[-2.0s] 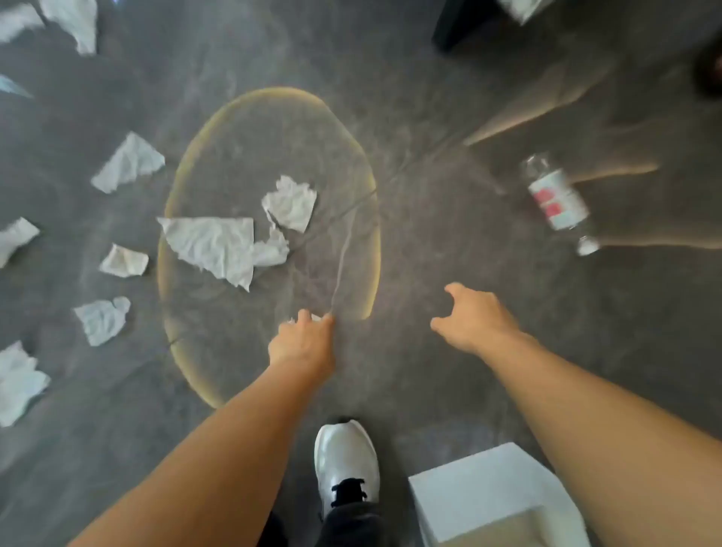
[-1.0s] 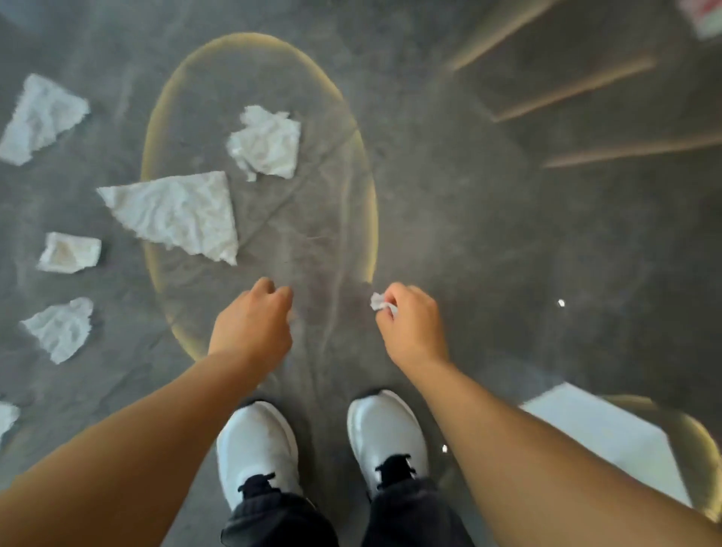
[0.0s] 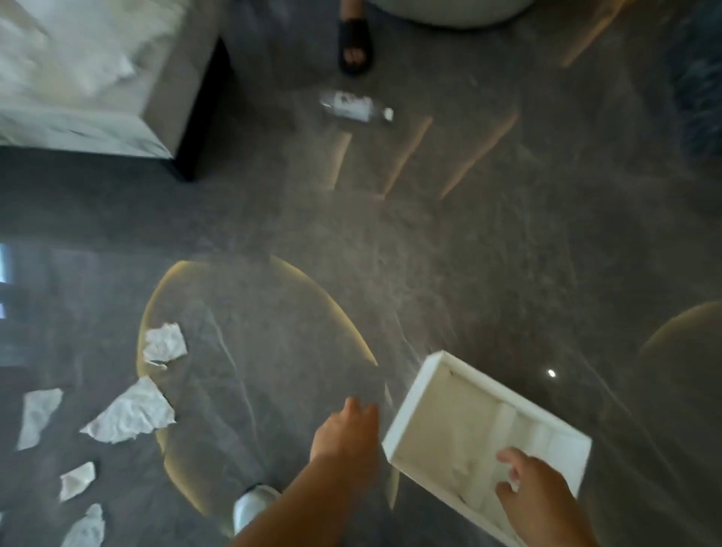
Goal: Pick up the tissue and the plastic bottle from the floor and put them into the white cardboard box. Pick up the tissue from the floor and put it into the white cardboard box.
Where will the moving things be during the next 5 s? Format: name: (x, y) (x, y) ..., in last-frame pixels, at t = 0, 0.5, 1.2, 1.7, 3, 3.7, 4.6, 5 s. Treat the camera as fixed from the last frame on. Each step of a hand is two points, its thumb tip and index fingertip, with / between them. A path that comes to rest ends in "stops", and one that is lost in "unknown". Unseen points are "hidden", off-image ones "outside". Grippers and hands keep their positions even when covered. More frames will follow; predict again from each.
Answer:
clear plastic bottle with red and white label: (354, 107) (354, 107) (354, 107) (354, 107) (379, 198) (452, 342) (468, 413) (468, 413)
crumpled ragged tissue: (165, 343) (165, 343) (165, 337) (307, 203) (339, 205) (407, 370) hidden hidden
left hand: (368, 442)/(373, 410) (143, 393)/(155, 374) (177, 339)/(163, 334) (303, 200)/(300, 203) (336, 203)/(333, 200) (400, 368)/(401, 355) (214, 486)/(208, 460) (58, 519)/(59, 507)
right hand: (492, 478)/(491, 451) (285, 331)/(293, 326) (269, 256)/(269, 258) (344, 150)/(347, 150) (386, 210)/(391, 185) (451, 381)/(479, 344) (283, 468)/(313, 425) (82, 467)/(102, 434)

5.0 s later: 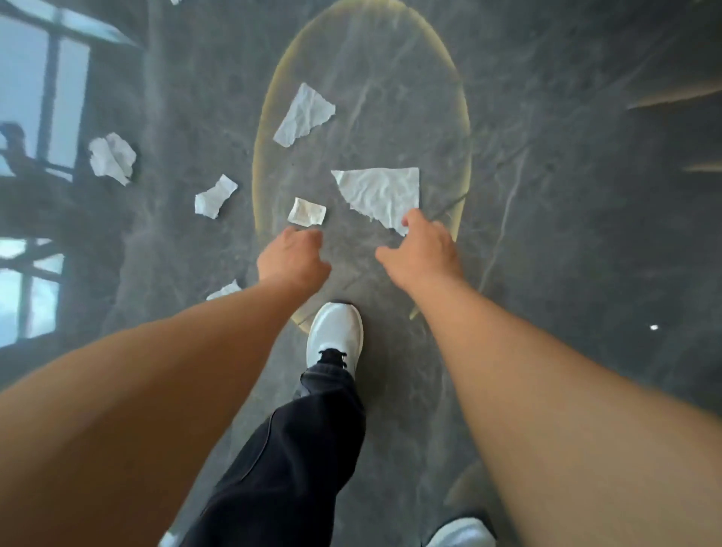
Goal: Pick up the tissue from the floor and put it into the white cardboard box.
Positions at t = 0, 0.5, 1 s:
large triangular tissue: (381, 194) (365, 210) (603, 360)
small square tissue: (307, 212) (322, 215) (550, 345)
left hand: (319, 261)/(317, 246) (320, 219)/(317, 215) (547, 351)/(547, 346)
right hand: (380, 245)/(400, 223) (384, 215)/(373, 202) (627, 382)/(614, 367)

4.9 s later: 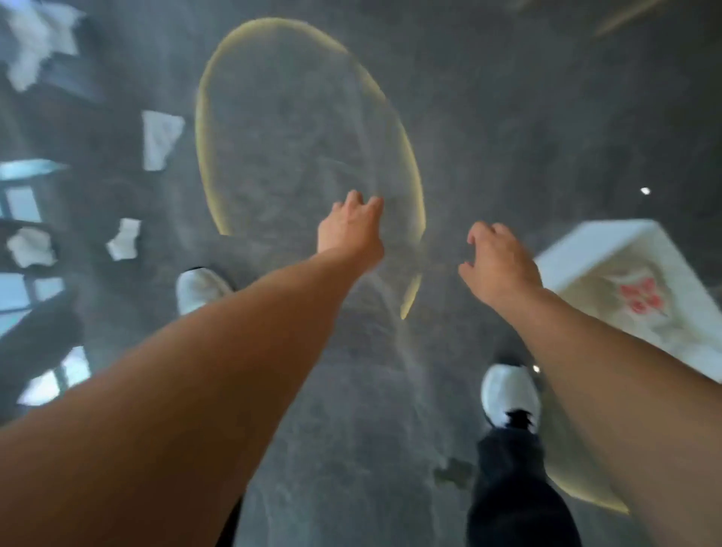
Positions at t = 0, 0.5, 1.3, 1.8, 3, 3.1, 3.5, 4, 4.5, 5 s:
long flat tissue: (160, 138) (160, 138) (317, 204) hidden hidden hidden hidden hidden hidden hidden
narrow twisted tissue: (124, 239) (124, 239) (258, 208) hidden hidden hidden hidden hidden hidden hidden
round crumpled tissue: (32, 247) (32, 247) (32, 247) (32, 247) (32, 247) (32, 247) (32, 247) (51, 216) outside (269, 171)
left hand: (370, 240)/(376, 215) (115, 245)/(109, 225) (245, 221)/(254, 214) (608, 330)/(615, 322) outside outside outside (46, 221)/(47, 227) outside (251, 186)/(259, 168)
right hand: (468, 262)/(472, 245) (149, 178)/(135, 155) (326, 205)/(321, 203) (678, 360)/(671, 356) (65, 146)/(65, 136) outside outside (38, 103)/(32, 108) outside (354, 209)/(348, 205)

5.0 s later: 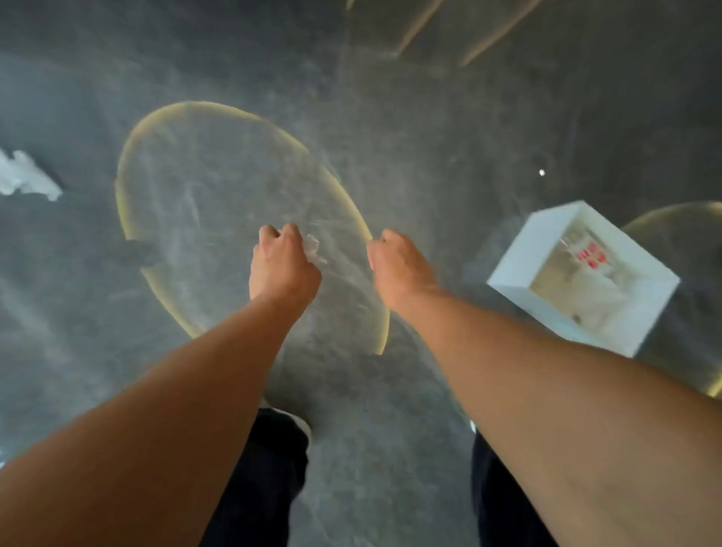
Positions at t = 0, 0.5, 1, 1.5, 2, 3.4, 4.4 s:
folded tissue piece: (7, 173) (7, 173) (7, 173) (7, 173) (7, 173) (352, 130) hidden
jagged tissue strip: (36, 178) (36, 178) (36, 178) (36, 178) (36, 178) (431, 139) hidden
left hand: (298, 263)/(298, 247) (581, 295)/(582, 274) (532, 250)/(527, 228) (145, 130)/(149, 118) outside (345, 131)/(347, 118) (570, 245)/(568, 240)
right hand: (384, 256)/(375, 254) (616, 299)/(608, 294) (611, 277)/(604, 258) (238, 107)/(240, 101) outside (453, 151)/(455, 158) (633, 303)/(638, 310)

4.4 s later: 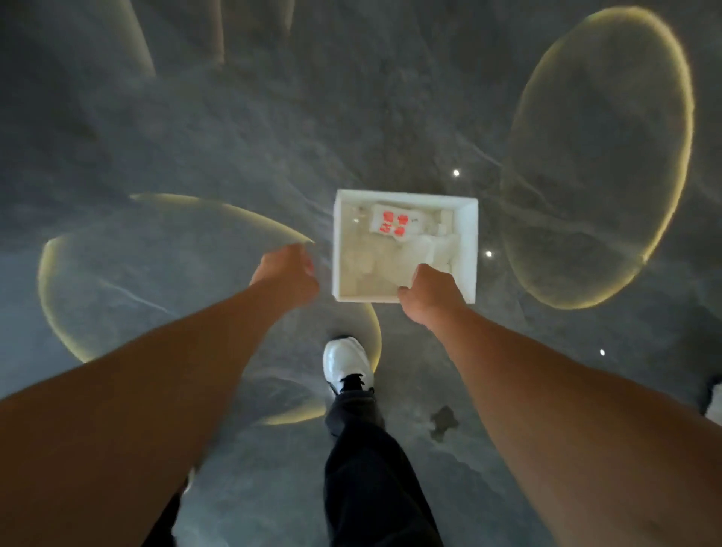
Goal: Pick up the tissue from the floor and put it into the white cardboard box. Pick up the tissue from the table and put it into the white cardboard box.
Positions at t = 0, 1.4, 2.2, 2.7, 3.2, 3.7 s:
white cardboard box: (406, 246) outside outside outside hidden hidden
left hand: (308, 278)/(311, 269) outside outside outside outside outside
right hand: (403, 286)/(414, 288) outside outside outside outside outside

